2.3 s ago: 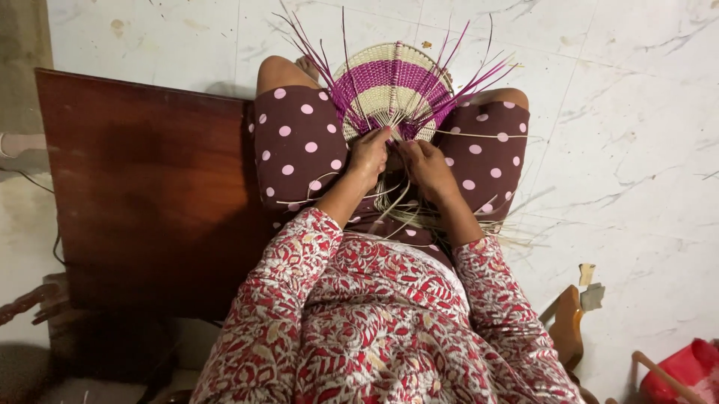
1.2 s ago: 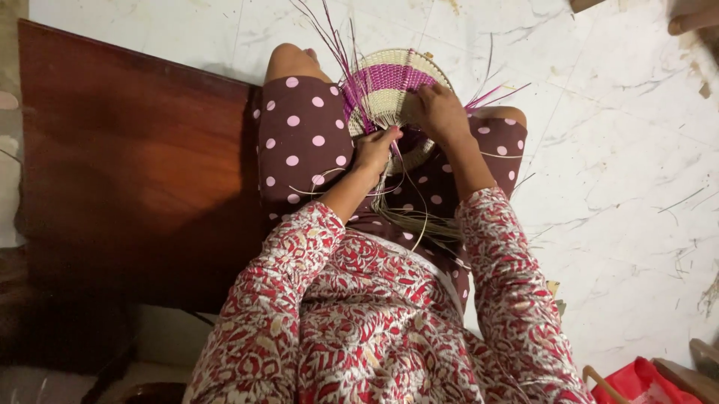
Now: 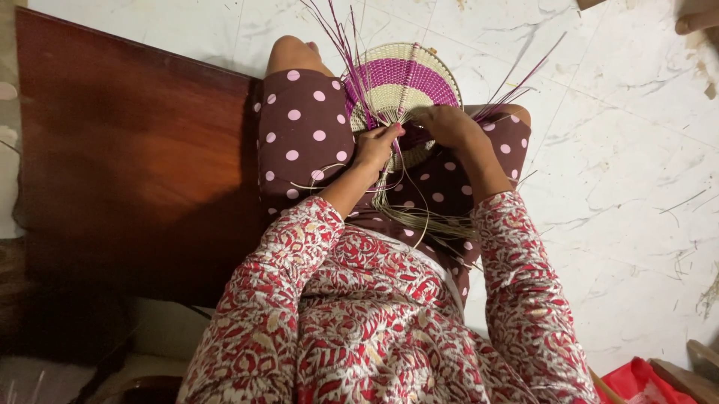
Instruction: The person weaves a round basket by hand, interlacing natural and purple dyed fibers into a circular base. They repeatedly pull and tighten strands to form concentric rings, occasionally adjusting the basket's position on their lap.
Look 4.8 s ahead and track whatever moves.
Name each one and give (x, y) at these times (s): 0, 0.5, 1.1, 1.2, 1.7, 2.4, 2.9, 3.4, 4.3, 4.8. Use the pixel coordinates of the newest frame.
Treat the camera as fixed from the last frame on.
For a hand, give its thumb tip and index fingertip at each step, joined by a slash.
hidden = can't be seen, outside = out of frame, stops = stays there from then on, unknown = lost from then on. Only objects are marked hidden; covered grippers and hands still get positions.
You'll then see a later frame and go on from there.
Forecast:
left hand: (401, 124)/(401, 130) (402, 128)/(396, 134) (401, 137)/(393, 136) (403, 135)/(396, 135) (401, 136)/(393, 133) (399, 136)/(398, 138) (395, 138)/(397, 140) (400, 136)/(401, 139) (394, 122)/(390, 130) (375, 109)/(392, 134)
right hand: (421, 118)/(427, 122) (392, 166)/(395, 174) (379, 191)/(374, 182) (372, 189)/(378, 187) (388, 180)/(408, 114) (446, 192)/(442, 193) (468, 155)/(478, 138) (394, 142)/(406, 145) (404, 146)/(399, 148) (402, 137)/(397, 144)

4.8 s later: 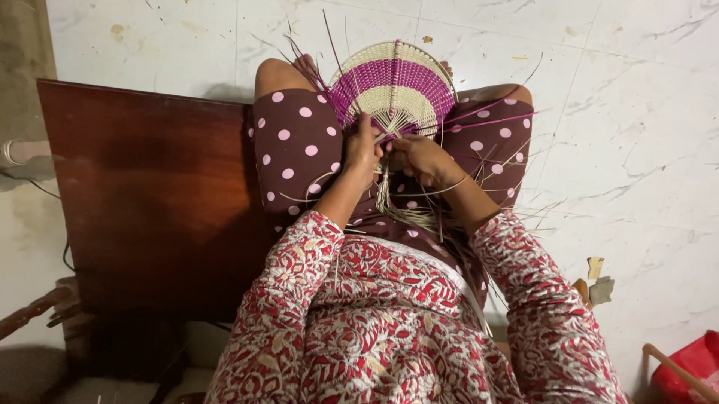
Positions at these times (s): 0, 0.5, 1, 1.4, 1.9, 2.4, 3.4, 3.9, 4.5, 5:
left hand: (363, 116)/(385, 137) (387, 126)/(386, 136) (388, 137)/(386, 140) (390, 134)/(386, 135) (391, 135)/(388, 137) (392, 133)/(390, 132) (371, 146)/(379, 148) (399, 113)/(400, 114) (409, 99)/(393, 107) (342, 120)/(334, 133)

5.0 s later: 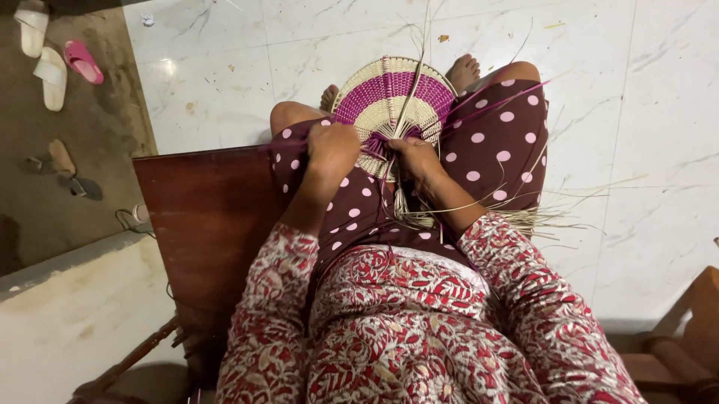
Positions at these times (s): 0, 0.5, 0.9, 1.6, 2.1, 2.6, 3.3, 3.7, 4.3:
left hand: (352, 139)/(348, 152) (365, 139)/(362, 148) (365, 146)/(361, 150) (363, 146)/(360, 147) (413, 177)/(416, 185) (371, 146)/(354, 165) (400, 121)/(421, 118) (416, 139)/(414, 136) (400, 181)/(396, 176)
right hand: (391, 143)/(395, 150) (388, 145)/(392, 158) (385, 146)/(389, 160) (389, 148)/(394, 163) (394, 151)/(392, 152) (403, 151)/(399, 152) stops

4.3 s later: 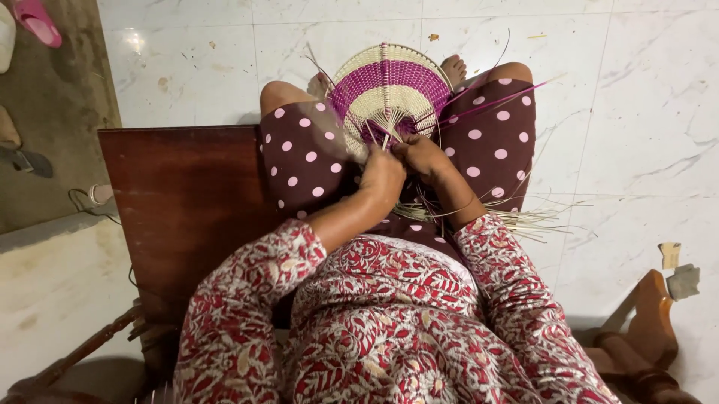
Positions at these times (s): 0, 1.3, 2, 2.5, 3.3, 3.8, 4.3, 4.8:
left hand: (390, 173)/(386, 169) (398, 151)/(398, 154) (397, 140)/(395, 147) (400, 138)/(398, 147) (403, 145)/(401, 151) (398, 143)/(400, 151) (394, 132)/(393, 146) (400, 137)/(399, 142)
right hand: (395, 147)/(391, 150) (411, 152)/(411, 156) (420, 158)/(421, 161) (418, 164)/(434, 171) (387, 143)/(395, 152) (397, 95)/(396, 101) (434, 160)/(442, 157) (410, 124)/(435, 136)

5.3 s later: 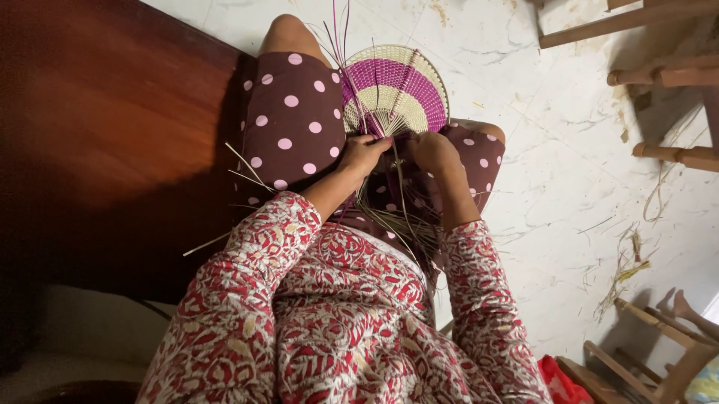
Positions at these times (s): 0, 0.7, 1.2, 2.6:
right hand: (412, 140)/(416, 145) (384, 167)/(384, 170) (362, 188)/(360, 183) (414, 196)/(403, 200)

